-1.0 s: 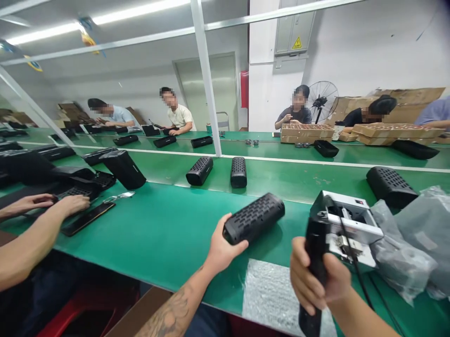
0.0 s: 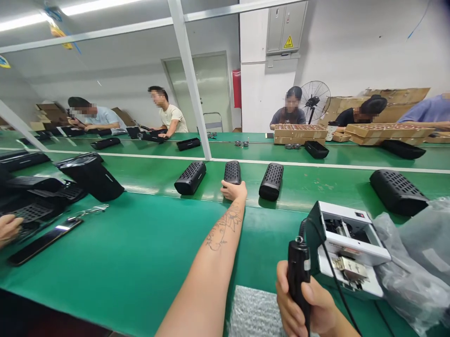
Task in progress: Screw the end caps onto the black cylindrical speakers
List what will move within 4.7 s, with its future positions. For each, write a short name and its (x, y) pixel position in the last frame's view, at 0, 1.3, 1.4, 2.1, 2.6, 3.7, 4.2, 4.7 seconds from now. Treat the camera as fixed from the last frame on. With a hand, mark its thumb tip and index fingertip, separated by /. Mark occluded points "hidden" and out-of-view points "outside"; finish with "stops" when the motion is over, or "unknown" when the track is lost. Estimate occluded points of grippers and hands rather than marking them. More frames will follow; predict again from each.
black cylindrical speaker: (232, 175) (279, 330) (278, 330) (280, 330) (282, 330) (287, 334) (289, 336) (286, 334)
left hand: (239, 180)/(226, 178) outside/(236, 290) outside/(237, 292) outside/(240, 298) outside/(239, 298) outside/(244, 299) outside/(245, 297) outside/(245, 293)

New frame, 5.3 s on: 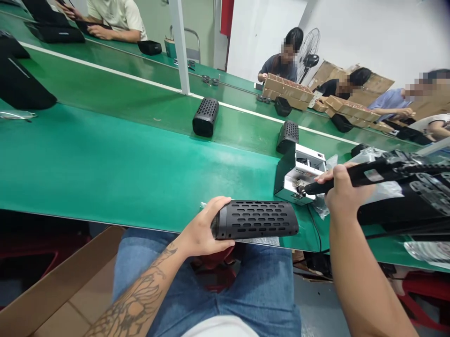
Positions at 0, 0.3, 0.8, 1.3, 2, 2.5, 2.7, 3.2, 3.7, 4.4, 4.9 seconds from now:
black electric screwdriver: (355, 176) (344, 187) (293, 238) (270, 231) (310, 234) (354, 175) (365, 180) (380, 236) (367, 228) (370, 185) (368, 196)
black cylindrical speaker: (256, 219) (256, 220) (249, 220) (243, 221) (252, 224) (260, 232) (262, 235) (252, 211) (253, 213) (253, 214) (256, 216)
left hand: (231, 241)/(231, 200) (232, 243)/(231, 200) (236, 247)/(233, 200) (237, 249)/(234, 200) (239, 246)/(230, 207) (255, 273)/(278, 268) (259, 257)/(280, 225) (264, 234)/(264, 195) (266, 233)/(264, 196) (268, 233)/(264, 196) (251, 234)/(259, 197)

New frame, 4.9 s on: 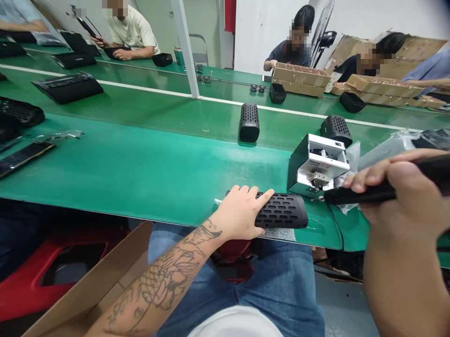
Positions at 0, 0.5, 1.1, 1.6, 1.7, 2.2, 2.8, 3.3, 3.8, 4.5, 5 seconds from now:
black electric screwdriver: (390, 184) (349, 207) (332, 208) (372, 174) (382, 158) (386, 177) (283, 197) (267, 200) (399, 192) (296, 184) (327, 172)
black cylindrical speaker: (267, 211) (264, 210) (262, 211) (265, 210) (267, 210) (265, 212) (245, 216) (248, 215) (254, 214) (249, 103) (259, 113)
black cylindrical speaker: (249, 123) (249, 123) (249, 123) (249, 123) (249, 123) (249, 123) (249, 123) (249, 123) (249, 123) (249, 123) (323, 96)
left hand: (262, 229)/(270, 192) (263, 229)/(270, 192) (263, 227)/(268, 196) (264, 229)/(269, 192) (266, 230)/(270, 193) (246, 230)/(247, 190) (245, 234)/(240, 193) (243, 233)/(240, 190) (237, 233)/(240, 189) (243, 122)/(224, 113) (296, 128)/(278, 127)
right hand: (379, 165)/(389, 169) (297, 215)/(301, 204) (275, 219)/(288, 215) (338, 165)/(344, 165) (350, 148)/(355, 155) (377, 154)/(384, 163) (232, 215)/(246, 199) (212, 231)/(233, 220) (354, 281)/(315, 214) (296, 178)/(285, 181) (329, 181)/(318, 182)

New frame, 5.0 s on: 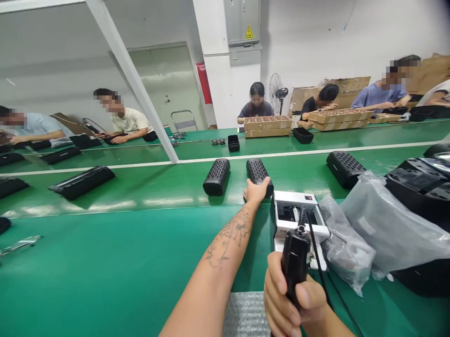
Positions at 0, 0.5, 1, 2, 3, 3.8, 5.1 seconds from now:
black electric screwdriver: (295, 271) (338, 292) (353, 255) hidden hidden (370, 268) hidden
black cylindrical speaker: (259, 176) (232, 192) (215, 336) (239, 331) (239, 335) (238, 331) (243, 328)
left hand: (268, 179)/(253, 179) (221, 197)/(228, 197) outside/(201, 298) outside/(213, 318) outside/(213, 322) outside/(190, 297) outside/(193, 312)
right hand: (298, 293)/(287, 294) (356, 303)/(328, 288) (314, 239)/(327, 240) unknown

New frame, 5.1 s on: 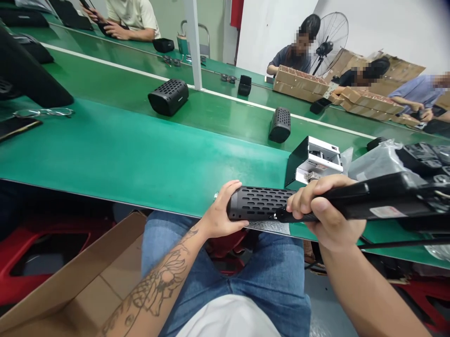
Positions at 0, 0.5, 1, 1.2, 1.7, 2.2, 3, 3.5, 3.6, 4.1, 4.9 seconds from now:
black electric screwdriver: (355, 199) (344, 198) (367, 208) (388, 166) (395, 169) (326, 201) (290, 193) (390, 155) (380, 154) (410, 176) (391, 207)
black cylindrical speaker: (266, 203) (264, 204) (266, 205) (268, 205) (268, 204) (262, 205) (256, 205) (260, 212) (268, 214) (267, 206) (262, 201)
left hand: (245, 222)/(242, 184) (246, 223)/(241, 184) (247, 222)/(242, 185) (248, 224)/(243, 187) (249, 224)/(243, 187) (251, 226)/(244, 187) (252, 226)/(244, 189) (255, 259)/(244, 231) (256, 270)/(266, 250) (280, 234)/(285, 191) (284, 222)/(276, 185)
right hand: (308, 198)/(317, 193) (294, 205)/(306, 203) (330, 204)/(338, 200) (361, 155)/(369, 160) (359, 153)/(362, 161) (275, 211)/(280, 198) (239, 213)/(252, 204) (357, 139)/(363, 147) (350, 141)/(355, 150) (377, 162)/(386, 165) (344, 204)/(350, 206)

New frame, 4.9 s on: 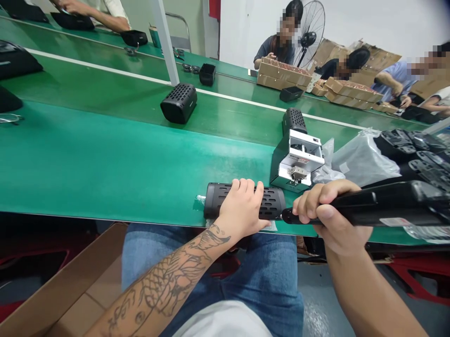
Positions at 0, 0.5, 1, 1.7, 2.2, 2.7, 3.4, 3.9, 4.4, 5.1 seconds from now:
black electric screwdriver: (362, 206) (348, 204) (357, 154) (342, 217) (316, 204) (306, 200) (347, 160) (296, 225) (254, 196) (247, 199)
black cylindrical speaker: (245, 202) (246, 202) (247, 206) (247, 206) (250, 206) (251, 205) (251, 204) (247, 206) (240, 206) (237, 207)
left hand: (269, 222)/(259, 184) (270, 222)/(259, 185) (268, 224)/(259, 184) (246, 227)/(248, 186) (246, 226)/(249, 187) (245, 225)/(248, 187) (250, 217)/(250, 192) (228, 229)/(218, 187) (229, 231)/(220, 187) (228, 230)/(222, 191)
right hand: (315, 205)/(324, 205) (302, 210)/(314, 209) (328, 145)/(339, 152) (323, 229)/(320, 211) (264, 213)/(277, 209) (254, 220)/(267, 213) (322, 150)/(330, 156) (280, 238)/(288, 215) (210, 208)/(227, 199) (196, 237)/(214, 214)

